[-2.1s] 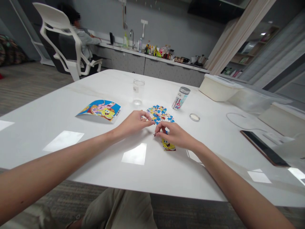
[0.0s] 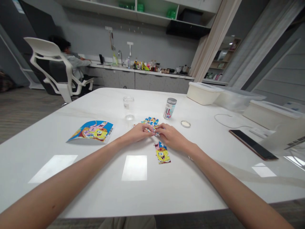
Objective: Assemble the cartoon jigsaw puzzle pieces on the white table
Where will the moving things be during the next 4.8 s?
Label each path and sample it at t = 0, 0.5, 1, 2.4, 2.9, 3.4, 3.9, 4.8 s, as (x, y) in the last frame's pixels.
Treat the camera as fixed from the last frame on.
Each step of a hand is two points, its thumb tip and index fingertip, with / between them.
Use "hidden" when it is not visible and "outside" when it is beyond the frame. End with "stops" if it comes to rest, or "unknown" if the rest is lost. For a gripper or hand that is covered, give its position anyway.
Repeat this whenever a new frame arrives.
left hand: (156, 134)/(154, 136) (146, 132)/(147, 133) (149, 131)/(149, 131) (152, 145)/(151, 150) (152, 146)/(154, 149) (152, 145)/(155, 146) (151, 143)/(152, 141) (146, 135)/(144, 129)
right hand: (159, 135)/(154, 134) (164, 132)/(157, 131) (158, 133)/(153, 131) (154, 140)/(155, 139) (155, 140)/(155, 140) (166, 122)/(165, 125) (168, 125)/(167, 126) (165, 130)/(162, 128)

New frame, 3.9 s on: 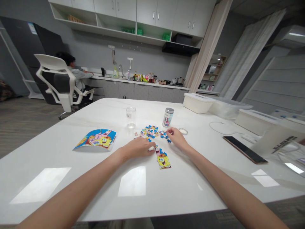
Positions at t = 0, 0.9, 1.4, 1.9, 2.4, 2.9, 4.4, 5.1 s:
left hand: (152, 150)/(153, 149) (148, 142)/(145, 137) (147, 141)/(144, 140) (147, 142)/(144, 140) (147, 142)/(144, 141) (147, 142)/(144, 141) (146, 142)/(143, 141) (145, 143)/(140, 138)

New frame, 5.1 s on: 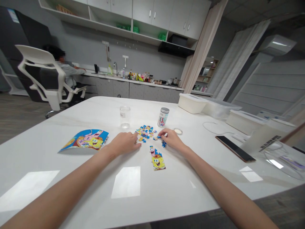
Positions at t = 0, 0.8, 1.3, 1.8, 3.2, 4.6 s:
left hand: (139, 143)/(134, 138) (131, 143)/(130, 139) (132, 145)/(133, 138) (129, 142)/(130, 138) (133, 148)/(131, 143) (133, 148)/(132, 139)
right hand: (163, 136)/(158, 137) (161, 138)/(158, 139) (162, 138)/(158, 139) (162, 138)/(158, 139) (157, 139)/(155, 138) (166, 133)/(165, 133)

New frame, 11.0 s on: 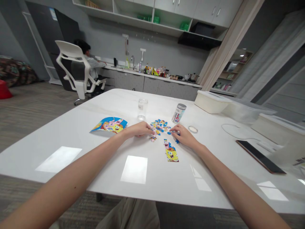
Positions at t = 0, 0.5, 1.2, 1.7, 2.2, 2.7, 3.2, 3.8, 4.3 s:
left hand: (156, 134)/(151, 137) (154, 138)/(152, 137) (155, 140)/(150, 138) (151, 143)/(151, 140) (151, 143)/(150, 141) (153, 142)/(151, 141) (151, 143)/(150, 141) (149, 142)/(151, 141) (154, 141)/(151, 141)

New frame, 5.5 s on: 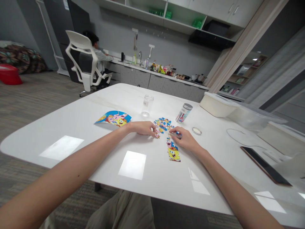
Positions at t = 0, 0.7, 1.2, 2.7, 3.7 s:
left hand: (156, 138)/(154, 136) (154, 137)/(153, 137) (154, 136)/(153, 136) (150, 128)/(148, 129) (155, 134)/(160, 134)
right hand: (173, 136)/(170, 132) (176, 133)/(171, 134) (175, 132)/(170, 130) (174, 133)/(170, 130) (178, 136)/(175, 135)

